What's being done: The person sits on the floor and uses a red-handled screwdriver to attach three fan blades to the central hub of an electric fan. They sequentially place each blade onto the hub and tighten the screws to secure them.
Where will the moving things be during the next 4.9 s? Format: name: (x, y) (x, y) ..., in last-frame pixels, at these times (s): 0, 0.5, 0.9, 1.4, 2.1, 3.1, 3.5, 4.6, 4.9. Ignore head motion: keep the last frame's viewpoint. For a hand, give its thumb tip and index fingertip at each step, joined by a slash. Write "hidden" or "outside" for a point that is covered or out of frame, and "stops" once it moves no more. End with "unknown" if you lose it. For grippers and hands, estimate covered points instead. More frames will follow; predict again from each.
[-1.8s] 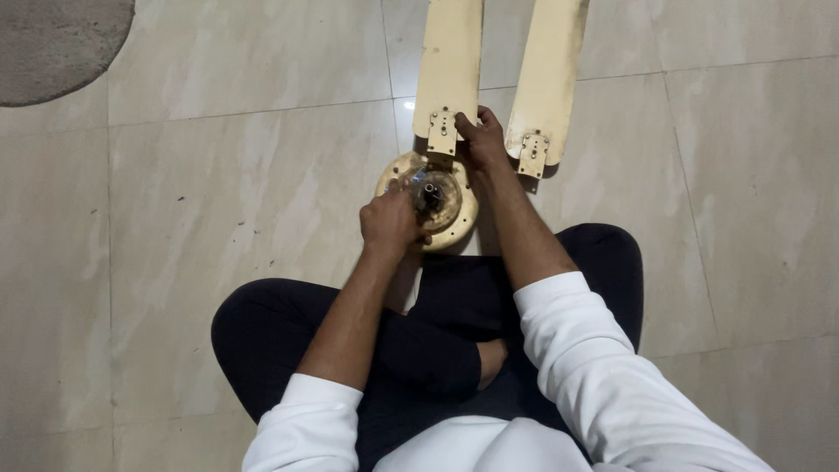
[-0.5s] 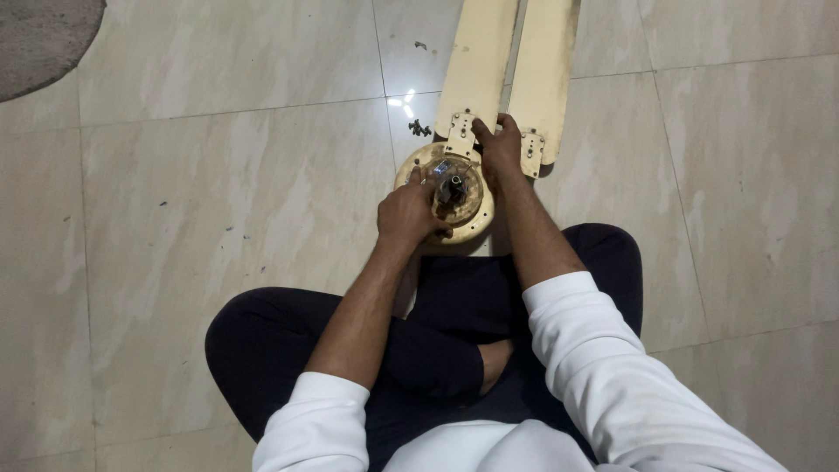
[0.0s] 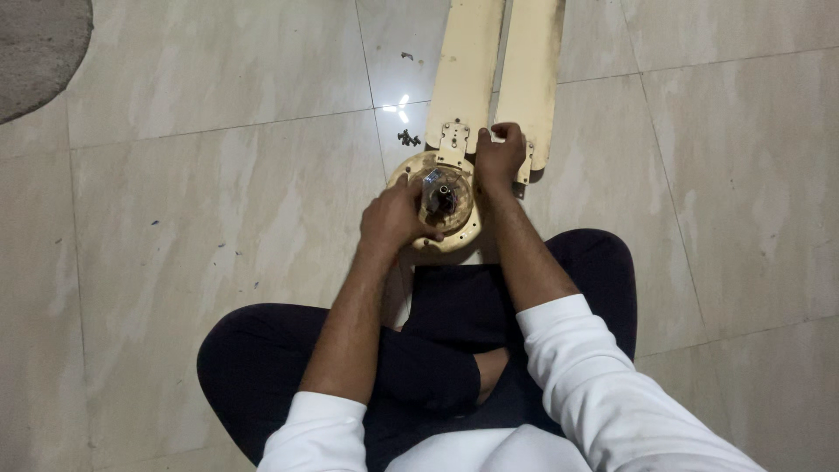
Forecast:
red-handled screwdriver: hidden hidden hidden hidden (393, 257) hidden hidden (371, 225) (411, 181)
small dark screw: hidden hidden hidden (454, 125) (453, 163) (453, 161) (450, 160) (453, 151) (457, 148)
left hand: (439, 243)/(424, 188) (436, 226)/(417, 170) (440, 233)/(415, 173) (437, 237)/(412, 176) (437, 232)/(408, 166) (441, 234)/(409, 168) (442, 233)/(411, 166) (414, 195)/(410, 156) (427, 129)/(410, 124)
right hand: (480, 129)/(491, 127) (407, 130)/(407, 124) (413, 128)/(412, 130) (456, 127)/(458, 121) (457, 162)/(456, 157) (459, 164)/(456, 155) (454, 164)/(454, 152) (462, 158)/(456, 145) (460, 148)/(460, 138)

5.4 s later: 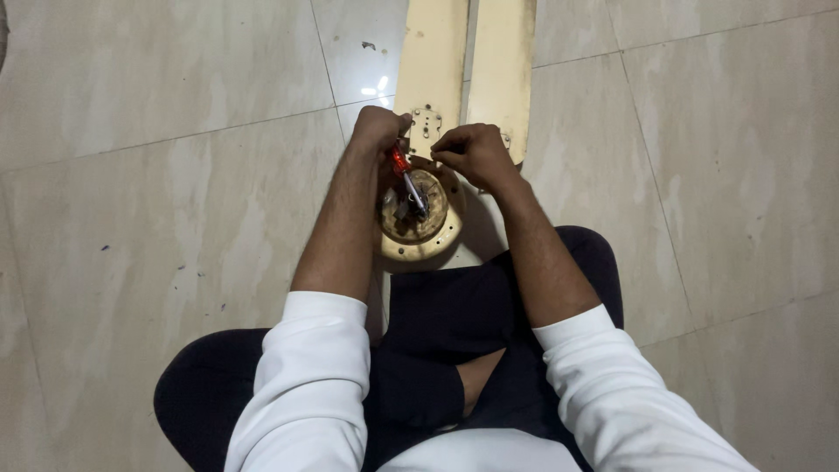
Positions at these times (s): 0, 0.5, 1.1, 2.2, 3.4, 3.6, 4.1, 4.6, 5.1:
red-handled screwdriver: (404, 170) (396, 169) (390, 174) (388, 178) (392, 194) (418, 192) (470, 127) (451, 130) (445, 137)
small dark screw: (434, 156) (427, 159) (424, 157) (416, 161) hidden hidden (426, 163) stops
left hand: (410, 117)/(404, 130) (404, 109)/(396, 124) (403, 113)/(390, 127) (384, 124)/(389, 122) (346, 133)/(356, 130) (405, 146)/(403, 123) (401, 235)/(378, 190) (405, 240)/(392, 198) (407, 238)/(392, 200)
right hand: (436, 156)/(435, 149) (433, 159)/(430, 151) (425, 152)/(430, 147) (417, 156)/(423, 154) (408, 203)/(394, 182) (423, 204)/(409, 172) (453, 137)/(468, 117) (432, 143)/(450, 125) (441, 136)/(448, 93)

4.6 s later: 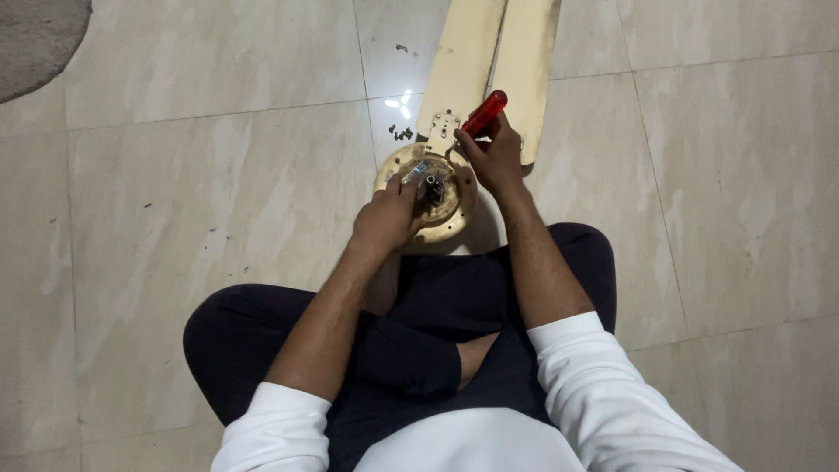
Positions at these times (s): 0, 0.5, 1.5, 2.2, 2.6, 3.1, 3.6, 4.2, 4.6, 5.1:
right hand: (456, 133)/(475, 117) (466, 126)/(476, 84) (455, 128)/(476, 109) (445, 138)/(477, 117) (462, 141)/(468, 95) (467, 120)/(479, 91) (459, 118)/(468, 99) (467, 137)/(480, 84) (458, 128)/(481, 103) (460, 124)/(475, 104)

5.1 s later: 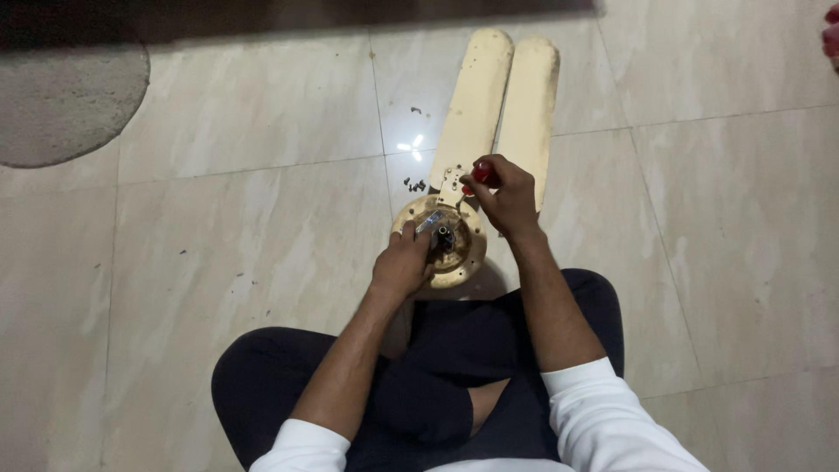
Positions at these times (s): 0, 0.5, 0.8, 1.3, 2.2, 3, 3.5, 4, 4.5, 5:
right hand: (465, 177)/(478, 160) (467, 181)/(472, 157) (461, 174)/(488, 176) (473, 163)/(484, 157) (462, 175)/(479, 165) (466, 176)/(489, 168) (473, 171)/(506, 178) (464, 169)/(487, 166) (461, 173)/(470, 164) (472, 173)/(468, 163)

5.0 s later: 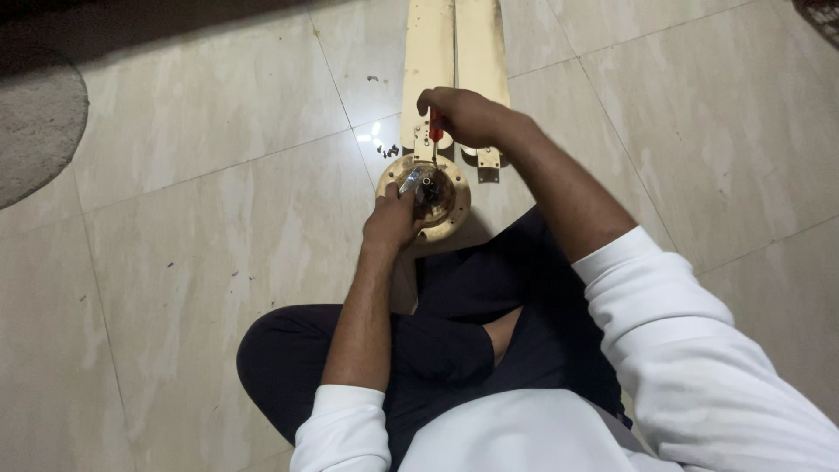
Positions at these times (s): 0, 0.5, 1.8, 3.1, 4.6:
right hand: (438, 120)/(433, 111) (430, 99)/(447, 108) (430, 121)/(452, 116) (440, 98)/(454, 114) (399, 114)/(438, 123)

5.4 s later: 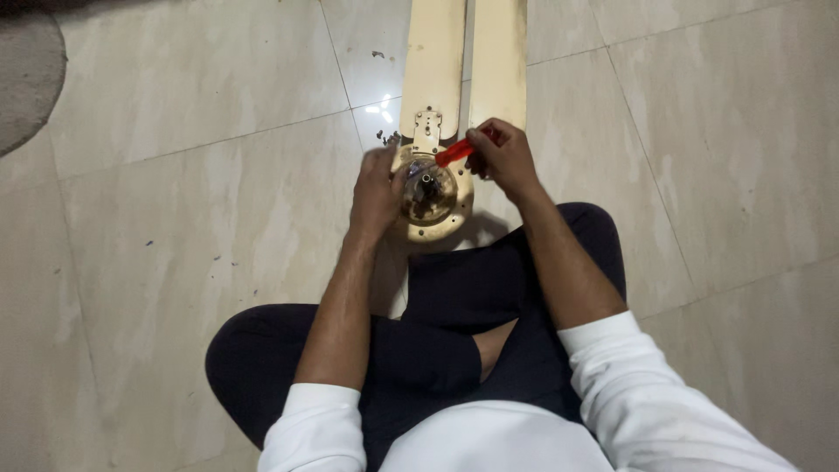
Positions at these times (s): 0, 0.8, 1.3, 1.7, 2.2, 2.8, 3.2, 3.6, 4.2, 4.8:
round cream fan motor hub: (427, 194) (406, 207) stops
cream fan blade with bracket: (435, 55) (435, 55) (435, 55) (435, 55) (421, 60) (399, 59) stops
red-handled screwdriver: (455, 152) (432, 119) (425, 121) (426, 117) (443, 107) (423, 131) (423, 136) (426, 140) stops
left hand: (406, 170)/(398, 144) (418, 156)/(423, 143) (418, 157)/(421, 145) (420, 160)/(425, 147) (403, 153)/(401, 139) (377, 141)/(374, 138) (377, 142)/(375, 139) (378, 142)/(379, 137) (380, 144)/(379, 140) (364, 150)/(359, 138)
right hand: (470, 130)/(469, 141) (431, 112)/(424, 83) (427, 124)/(414, 94) (409, 117)/(430, 105) (446, 89)/(462, 85) (454, 125)/(455, 128) (455, 129)/(455, 129) (460, 132)/(459, 132) (463, 132)/(462, 131) (468, 133)/(464, 132)

